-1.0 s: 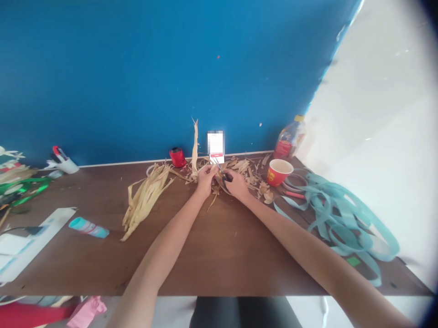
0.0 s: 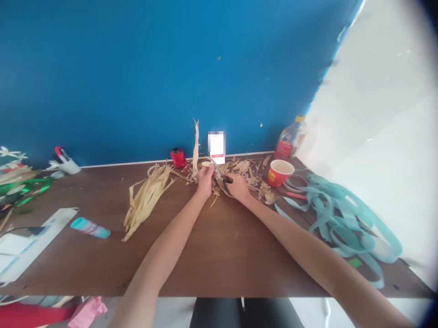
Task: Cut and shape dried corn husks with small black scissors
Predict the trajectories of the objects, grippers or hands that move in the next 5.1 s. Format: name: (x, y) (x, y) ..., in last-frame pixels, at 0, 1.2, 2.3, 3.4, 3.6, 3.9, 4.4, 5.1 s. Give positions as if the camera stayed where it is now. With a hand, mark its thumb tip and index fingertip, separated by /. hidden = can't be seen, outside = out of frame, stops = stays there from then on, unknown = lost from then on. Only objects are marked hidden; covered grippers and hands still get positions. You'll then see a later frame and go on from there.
small black-handled scissors: (224, 176) (224, 176) (223, 177) (223, 177) (226, 176) (232, 171) stops
small piece of dried corn husk: (207, 164) (209, 165) (208, 166) (208, 164) (209, 165) (216, 168) (226, 173) (226, 171)
left hand: (214, 165)/(213, 168) (216, 166)/(214, 167) (216, 165)/(214, 168) (214, 166)/(212, 169) (214, 167)/(215, 168) (223, 170)/(221, 169) (230, 180)/(226, 177) (227, 171)/(224, 174)
right hand: (226, 182)/(221, 178) (223, 182)/(222, 179) (223, 181)/(222, 179) (227, 183)/(221, 179) (228, 181)/(222, 177) (230, 176)/(229, 169) stops

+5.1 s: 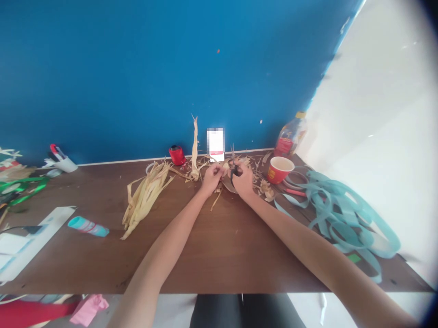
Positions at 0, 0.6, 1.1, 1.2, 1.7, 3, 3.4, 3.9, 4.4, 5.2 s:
small black-handled scissors: (235, 168) (235, 167) (237, 166) (237, 166) (235, 167) (225, 171) (224, 171) stops
small piece of dried corn husk: (226, 168) (226, 167) (229, 168) (229, 168) (223, 168) (213, 167) (212, 166) (211, 165) stops
left hand: (226, 168)/(223, 171) (227, 169)/(224, 171) (229, 172)/(228, 173) (229, 173)/(229, 173) (226, 169)/(226, 170) (218, 165)/(212, 165) (217, 164)/(211, 165) (217, 164)/(211, 165) (215, 164)/(210, 164) (212, 162)/(206, 161)
right hand: (230, 171)/(231, 163) (232, 171)/(232, 163) (233, 170)/(236, 159) (234, 170)/(238, 158) (229, 171)/(234, 159) (224, 177)/(221, 171) (222, 177)/(221, 171) (224, 178)/(221, 172) (224, 179)/(220, 173) (227, 179)/(221, 176)

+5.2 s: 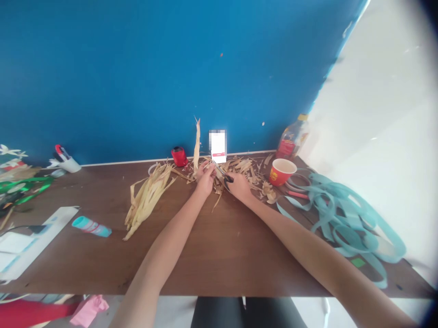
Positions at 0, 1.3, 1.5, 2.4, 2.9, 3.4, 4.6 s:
right hand: (229, 181)/(223, 177) (231, 179)/(228, 173) (230, 178)/(229, 169) (227, 182)/(226, 174) (227, 181)/(224, 174) (228, 181)/(224, 176) (229, 182)/(225, 180)

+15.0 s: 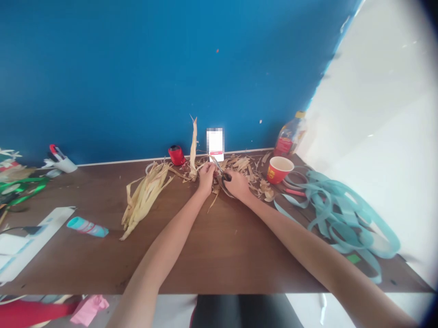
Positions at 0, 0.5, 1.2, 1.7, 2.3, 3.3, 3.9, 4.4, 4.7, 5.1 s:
small black-handled scissors: (222, 173) (223, 173) (223, 174) (226, 172) (234, 168) (232, 170) (239, 166) (234, 168) (234, 167) (229, 171)
small piece of dried corn husk: (210, 163) (211, 164) (212, 164) (212, 166) (219, 166) (223, 169) (229, 170) (226, 168) (225, 167) (218, 166)
left hand: (216, 164)/(216, 168) (216, 164)/(216, 168) (215, 162)/(215, 167) (215, 164)/(216, 166) (222, 168)/(222, 168) (225, 168)/(224, 172) (230, 177)/(230, 179) (227, 175)/(229, 176) (228, 173)/(228, 174) (220, 167)/(219, 168)
right hand: (223, 178)/(222, 174) (223, 178)/(222, 174) (227, 180)/(223, 176) (229, 177)/(225, 174) (232, 173)/(232, 163) (231, 173)/(231, 163) (235, 170)/(238, 160) (233, 172)/(235, 160) (232, 172)/(234, 161) (227, 173)/(228, 168)

